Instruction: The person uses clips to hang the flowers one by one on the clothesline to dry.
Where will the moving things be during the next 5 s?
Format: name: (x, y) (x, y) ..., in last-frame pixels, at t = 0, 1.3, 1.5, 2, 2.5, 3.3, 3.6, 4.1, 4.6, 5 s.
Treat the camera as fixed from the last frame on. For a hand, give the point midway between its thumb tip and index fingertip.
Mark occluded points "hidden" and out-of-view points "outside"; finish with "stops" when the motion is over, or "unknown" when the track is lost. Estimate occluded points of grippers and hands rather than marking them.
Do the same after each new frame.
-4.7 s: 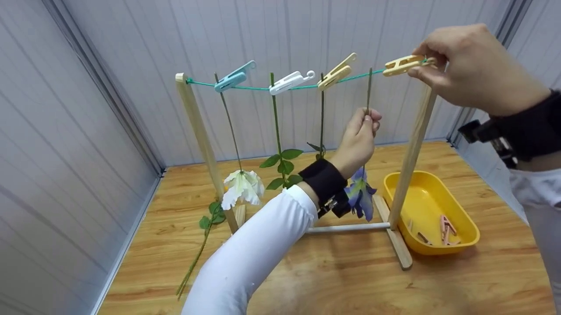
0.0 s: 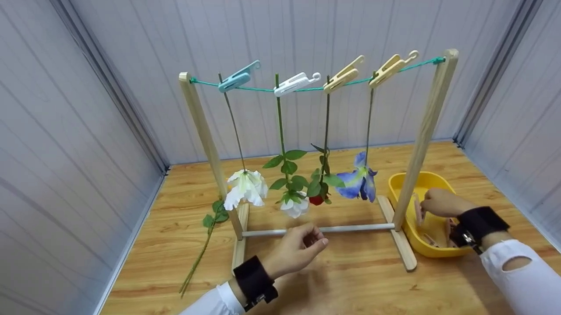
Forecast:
pale pink clothes clip: hidden (377, 215) (361, 222) (349, 230) (334, 227) (326, 234) (325, 233) (334, 233) (337, 233) (338, 236)

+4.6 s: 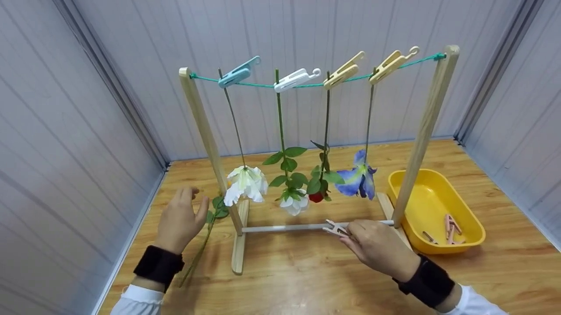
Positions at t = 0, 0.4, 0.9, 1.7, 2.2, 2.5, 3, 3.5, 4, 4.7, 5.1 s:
pale pink clothes clip: (337, 229) (338, 232) (337, 235) (337, 238) (337, 238) (336, 239) (337, 240) (337, 240) (338, 240) (341, 238) (346, 232)
orange flower with leafy stem: (214, 216) (214, 216) (214, 217) (214, 216) (213, 214) (211, 214) (207, 211) (201, 197) (198, 193) (201, 203) (217, 203)
left hand: (200, 194) (209, 228) (202, 241) (199, 239) (196, 235) (193, 233) (182, 230) (178, 201) (187, 171) (192, 165) (212, 169)

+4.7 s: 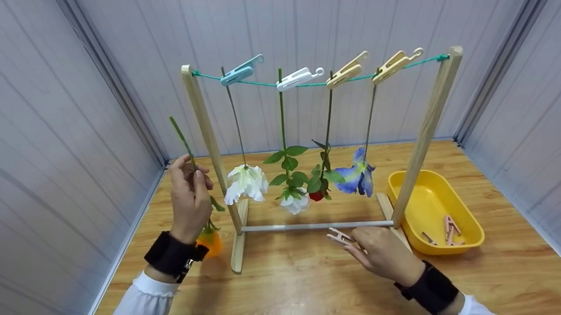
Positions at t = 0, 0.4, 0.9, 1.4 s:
pale pink clothes clip: (341, 237) (346, 231) (360, 211) (379, 179)
orange flower with leafy stem: (202, 200) (219, 200) (258, 204) (309, 197)
left hand: (193, 163) (213, 167) (259, 174) (313, 170)
right hand: (345, 244) (350, 238) (364, 218) (384, 192)

